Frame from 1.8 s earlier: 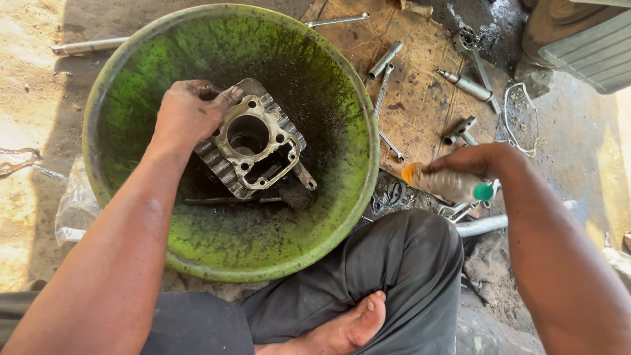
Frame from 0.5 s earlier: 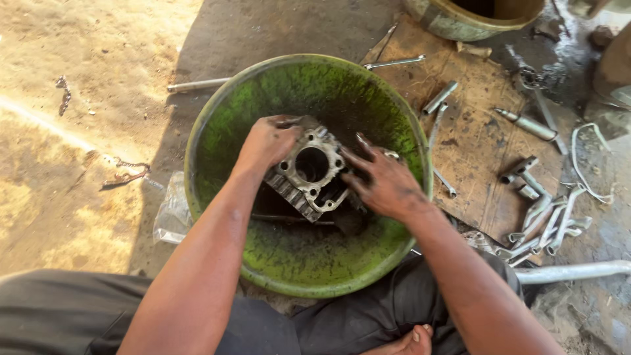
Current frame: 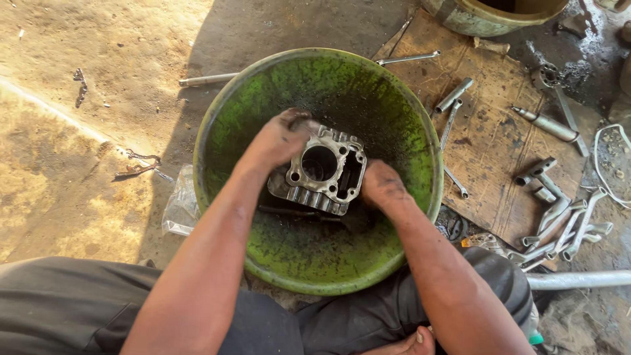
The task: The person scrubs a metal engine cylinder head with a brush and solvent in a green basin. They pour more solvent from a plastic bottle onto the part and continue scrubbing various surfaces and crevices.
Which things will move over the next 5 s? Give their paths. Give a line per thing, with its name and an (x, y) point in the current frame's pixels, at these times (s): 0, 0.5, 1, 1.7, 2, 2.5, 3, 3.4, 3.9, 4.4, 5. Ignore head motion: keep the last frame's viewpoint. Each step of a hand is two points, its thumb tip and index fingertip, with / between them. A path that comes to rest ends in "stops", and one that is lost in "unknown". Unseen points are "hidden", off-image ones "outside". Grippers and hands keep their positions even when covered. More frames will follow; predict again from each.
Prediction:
finned metal engine cylinder: (323, 170) (322, 167) (321, 166) (322, 166) (322, 163) (305, 159) (308, 148) (309, 151) (309, 145) (307, 146) (313, 153)
long-handled cleaning brush: (333, 216) (333, 216) (333, 216) (333, 216) (333, 216) (333, 216) (333, 216) (333, 216) (333, 216) (398, 120) (364, 146)
flat metal scraper blade: hidden (351, 136) (349, 137) (352, 134) (379, 143) (375, 151) (352, 159) (354, 157) (316, 176) (282, 194) hidden
left hand: (317, 131)/(305, 115) (308, 152)/(316, 112) (305, 152)/(318, 114) (308, 152)/(316, 113) (304, 148)/(303, 110) (287, 150)/(272, 120) (287, 144)/(262, 110) (293, 146)/(266, 105) (290, 140)/(258, 106) (294, 138)/(276, 115) (298, 149)/(271, 115)
right hand: (359, 169)/(358, 171) (367, 139)/(368, 131) (361, 142)/(359, 137) (368, 137)/(356, 127) (390, 148)/(379, 138) (384, 169)/(379, 154) (356, 156)/(352, 147) (362, 157)/(350, 146) (351, 222)/(358, 194) (377, 154)/(393, 150) (347, 142)/(356, 144)

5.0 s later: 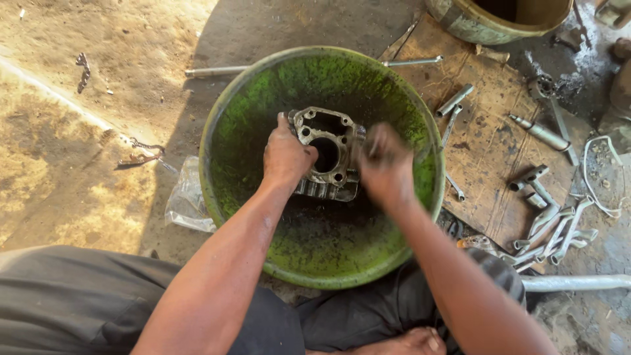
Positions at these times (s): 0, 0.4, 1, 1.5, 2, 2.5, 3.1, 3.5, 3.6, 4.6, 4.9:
long-handled cleaning brush: (375, 150) (374, 141) (355, 189) (390, 144) (440, 138) (406, 137) (411, 140) (403, 157) (397, 131) (373, 146) (371, 150)
left hand: (309, 150)/(282, 114) (309, 149)/(277, 111) (306, 147)/(283, 110) (308, 148)/(289, 107) (310, 151)/(301, 110) (310, 148)/(303, 106) (312, 146)/(308, 108) (309, 149)/(309, 114) (310, 152)/(303, 110) (309, 154)/(274, 119) (308, 154)/(273, 121)
right hand: (358, 145)/(367, 148) (370, 141)/(365, 131) (352, 187)/(356, 167) (376, 147)/(394, 141) (404, 138)/(415, 127) (378, 148)/(382, 137) (376, 148)/(383, 138) (374, 162)/(377, 156) (373, 140)/(374, 140) (370, 158)/(360, 164) (364, 143)/(361, 139)

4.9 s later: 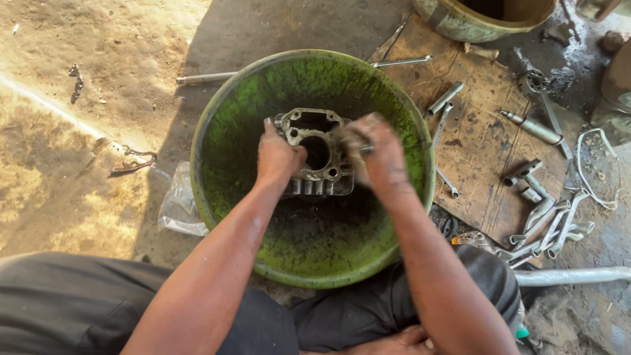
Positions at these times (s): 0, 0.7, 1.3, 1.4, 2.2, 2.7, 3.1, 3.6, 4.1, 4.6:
finned metal engine cylinder: (314, 153) (316, 152) (312, 154) (315, 155) (314, 151) (306, 138) (306, 136) (303, 136) (307, 134) (310, 140)
long-handled cleaning brush: (355, 145) (361, 144) (364, 146) (364, 148) (364, 148) (356, 151) (351, 138) (367, 146) (347, 168) (347, 141)
left hand: (298, 153)/(262, 122) (302, 149)/(274, 128) (303, 150)/(277, 132) (304, 150)/(277, 133) (302, 146)/(273, 129) (299, 138)/(264, 126) (300, 135)/(263, 126) (301, 127)/(241, 130) (301, 139)/(278, 93) (309, 146)/(288, 90)
right hand: (350, 140)/(347, 136) (364, 141)/(362, 137) (367, 157)/(366, 136) (365, 148)/(367, 130) (362, 151)/(362, 133) (350, 149)/(349, 136) (350, 138)/(349, 121) (378, 157)/(376, 130) (345, 173)/(343, 146) (345, 146)/(340, 130)

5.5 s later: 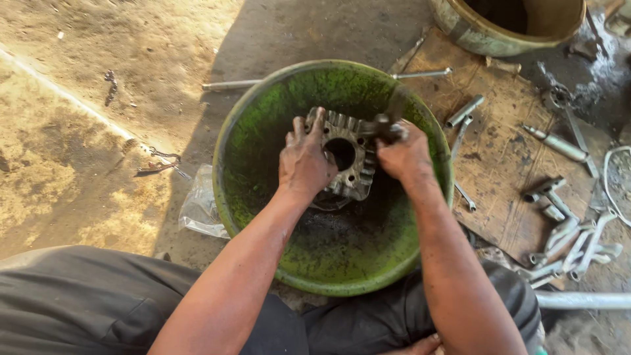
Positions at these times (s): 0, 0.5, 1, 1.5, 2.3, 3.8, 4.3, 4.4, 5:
finned metal engine cylinder: (338, 154) (337, 148) (336, 154) (332, 159) (329, 158) (325, 159) (328, 157) (337, 161) (326, 134)
long-handled cleaning brush: (387, 128) (364, 148) (391, 146) (396, 158) (368, 175) (374, 167) (392, 140) (392, 137) (418, 127)
left hand: (324, 158)/(317, 107) (329, 160)/(314, 106) (323, 154)/(303, 109) (323, 159)/(302, 110) (323, 159)/(299, 115) (312, 159)/(299, 129) (317, 155)/(292, 115) (330, 160)/(307, 119) (332, 123)/(315, 124)
right hand: (377, 140)/(378, 135) (379, 158)/(376, 129) (383, 153)/(388, 151) (392, 159)/(383, 153) (368, 178)/(366, 155) (387, 178)/(377, 151) (381, 161)/(386, 157) (375, 157)/(384, 157) (402, 147)/(413, 133)

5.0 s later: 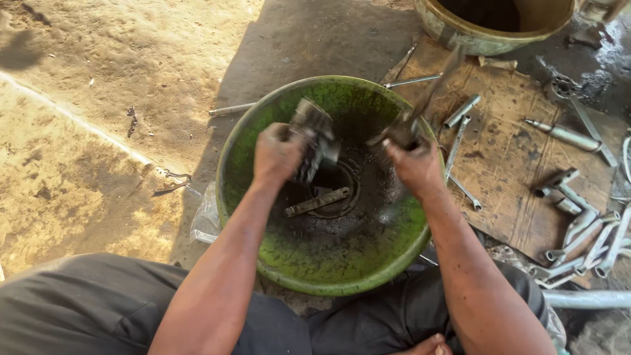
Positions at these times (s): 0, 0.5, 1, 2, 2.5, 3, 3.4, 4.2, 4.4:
finned metal engine cylinder: (312, 140) (283, 119) (305, 125) (312, 143) (315, 153) stops
long-handled cleaning brush: (405, 129) (308, 211) (405, 128) (368, 170) (330, 213) (333, 159) (328, 171) (338, 173) (337, 173)
left hand: (314, 130)/(303, 133) (254, 103)/(267, 112) (282, 106)/(296, 110) (298, 120)/(298, 136) (302, 121)/(299, 143) (300, 121)/(296, 145) (303, 123)/(296, 147) (308, 121)/(286, 132) (310, 121)/(287, 131)
right hand: (390, 149)/(403, 136) (308, 212)/(296, 198) (377, 140)/(385, 129) (390, 177)/(396, 166) (346, 223)/(330, 209) (330, 143)/(335, 138) (330, 165)/(336, 158) (341, 174)/(331, 155) (335, 172)/(331, 151)

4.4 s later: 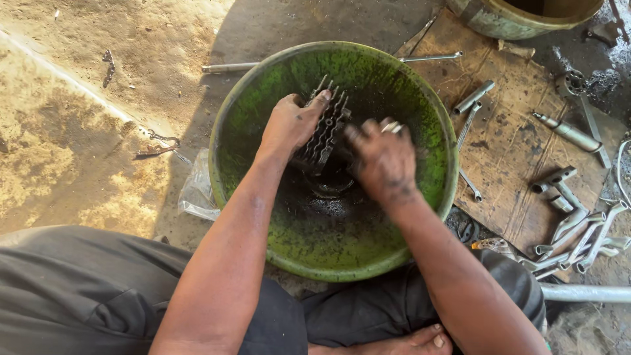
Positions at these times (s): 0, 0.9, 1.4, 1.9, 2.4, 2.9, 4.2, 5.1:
long-handled cleaning brush: (351, 156) (347, 151) (342, 159) (343, 152) (345, 153) (341, 168) (357, 139) (368, 167)
left hand: (327, 94)/(296, 103) (327, 94)/(302, 107) (326, 90)/(303, 106) (325, 91)/(304, 109) (322, 93)/(298, 110) (321, 87)/(298, 106) (327, 99)/(298, 108) (342, 114)/(307, 102)
right hand: (350, 155)/(346, 131) (352, 143)/(358, 125) (349, 154)/(351, 132) (353, 154)/(350, 132) (341, 147)/(348, 128) (345, 157)/(345, 140) (350, 137)/(350, 131) (374, 128)/(367, 111)

